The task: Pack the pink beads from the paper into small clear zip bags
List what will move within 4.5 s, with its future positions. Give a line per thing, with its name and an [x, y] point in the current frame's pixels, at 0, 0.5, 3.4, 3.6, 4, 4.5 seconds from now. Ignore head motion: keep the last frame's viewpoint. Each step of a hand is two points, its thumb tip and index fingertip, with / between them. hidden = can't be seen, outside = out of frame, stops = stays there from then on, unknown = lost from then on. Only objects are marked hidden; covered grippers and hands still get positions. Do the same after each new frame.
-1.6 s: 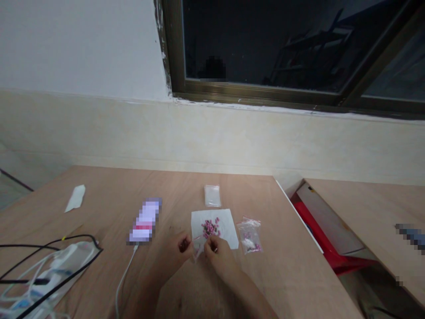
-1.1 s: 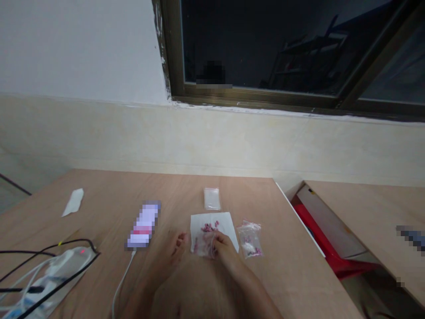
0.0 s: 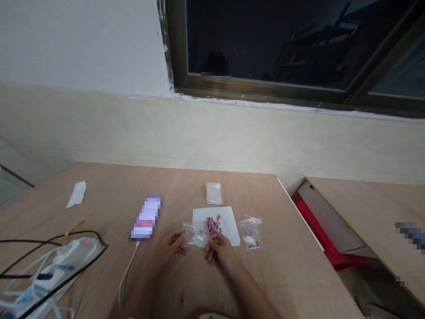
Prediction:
small clear zip bag: [195, 236] [199, 232] [205, 238] [204, 238] [206, 245] [208, 246]
left hand: [187, 235]/[186, 236] [190, 228]/[187, 236] [208, 236]/[208, 236] [208, 237]/[208, 237] [202, 245]/[204, 248] [202, 227]/[202, 232]

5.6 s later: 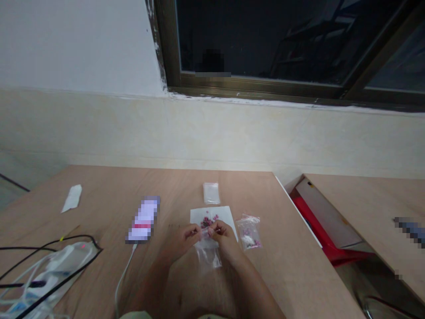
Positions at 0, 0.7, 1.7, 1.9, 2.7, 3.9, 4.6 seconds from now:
small clear zip bag: [208, 250] [204, 252] [210, 192] stops
small clear zip bag: [249, 234] [249, 234] [249, 234] [249, 234] hidden [194, 256] [194, 253]
left hand: [203, 232]/[201, 240] [197, 234]/[196, 241] [187, 234]/[189, 239] [187, 235]/[188, 240] [187, 237]/[189, 241] [195, 252]/[189, 257] [187, 246]/[186, 254]
right hand: [207, 229]/[211, 235] [209, 240]/[211, 245] [218, 187]/[219, 187] [231, 203]/[233, 201] unknown

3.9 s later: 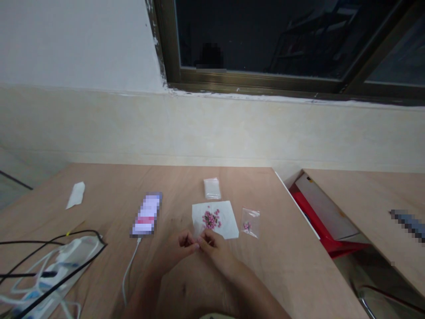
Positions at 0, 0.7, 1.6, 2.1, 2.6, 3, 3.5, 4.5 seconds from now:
small clear zip bag: [198, 245] [197, 243] [200, 237] [192, 233] [195, 228] [197, 227] [200, 222] [205, 220]
left hand: [198, 244]/[192, 249] [190, 238]/[189, 246] [190, 231]/[193, 234] [187, 231]/[184, 239] [189, 226]/[187, 232] [189, 228]/[186, 230] [191, 218]/[188, 220] [195, 215]/[193, 216]
right hand: [198, 240]/[203, 247] [204, 240]/[206, 248] [206, 234]/[204, 235] [208, 231]/[210, 232] [209, 225]/[211, 229] [211, 225]/[212, 230] stops

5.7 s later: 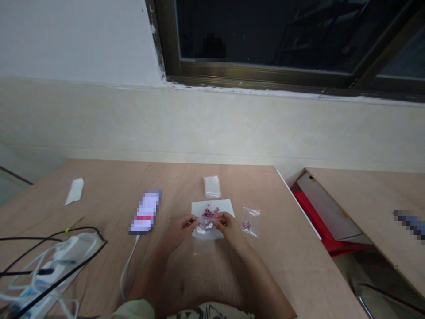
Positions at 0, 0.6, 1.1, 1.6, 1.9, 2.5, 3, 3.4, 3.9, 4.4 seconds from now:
small clear zip bag: [205, 235] [205, 240] [205, 234] [205, 242] [206, 240] [214, 184] stops
left hand: [200, 222]/[201, 226] [198, 224]/[199, 230] [199, 221]/[198, 227] [204, 228]/[204, 235] [200, 225]/[199, 232] [191, 226]/[192, 230] stops
right hand: [213, 220]/[214, 218] [213, 222]/[215, 226] [211, 220]/[211, 224] [207, 228]/[207, 231] [211, 222]/[209, 229] [218, 186]/[217, 189] [217, 184]/[222, 181] [242, 220]/[249, 214] [251, 228]/[252, 226] [260, 225]/[256, 224]

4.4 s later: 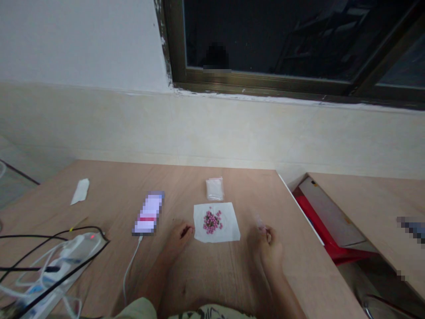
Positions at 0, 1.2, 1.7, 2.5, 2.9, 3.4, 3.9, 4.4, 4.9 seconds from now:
small clear zip bag: [260, 226] [205, 241] [204, 242] [205, 239] [202, 233] [196, 230] [198, 228] [200, 227] [206, 223]
left hand: [193, 228]/[195, 232] [204, 239]/[203, 246] [203, 234]/[202, 243] unknown
right hand: [262, 228]/[259, 227] [204, 233]/[207, 244] [204, 233]/[210, 243] [207, 234]/[202, 237] [205, 224]/[210, 229] [206, 230]/[211, 229] [208, 227]/[211, 230] stops

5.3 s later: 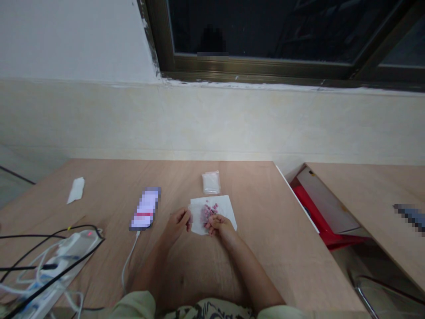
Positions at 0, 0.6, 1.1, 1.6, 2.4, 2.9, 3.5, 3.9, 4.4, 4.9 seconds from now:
small clear zip bag: [201, 215] [195, 218] [210, 219] [208, 235] [207, 240] [203, 232] [216, 198] [209, 180] stops
left hand: [191, 211]/[189, 221] [185, 216]/[184, 226] [189, 228]/[192, 226] [197, 222]/[197, 228] [199, 229]/[199, 235] [198, 218]/[198, 225] [189, 230]/[190, 236] stops
right hand: [208, 220]/[210, 221] [207, 220]/[206, 216] [214, 219]/[217, 223] [212, 221]/[215, 224] [206, 228]/[207, 231] unknown

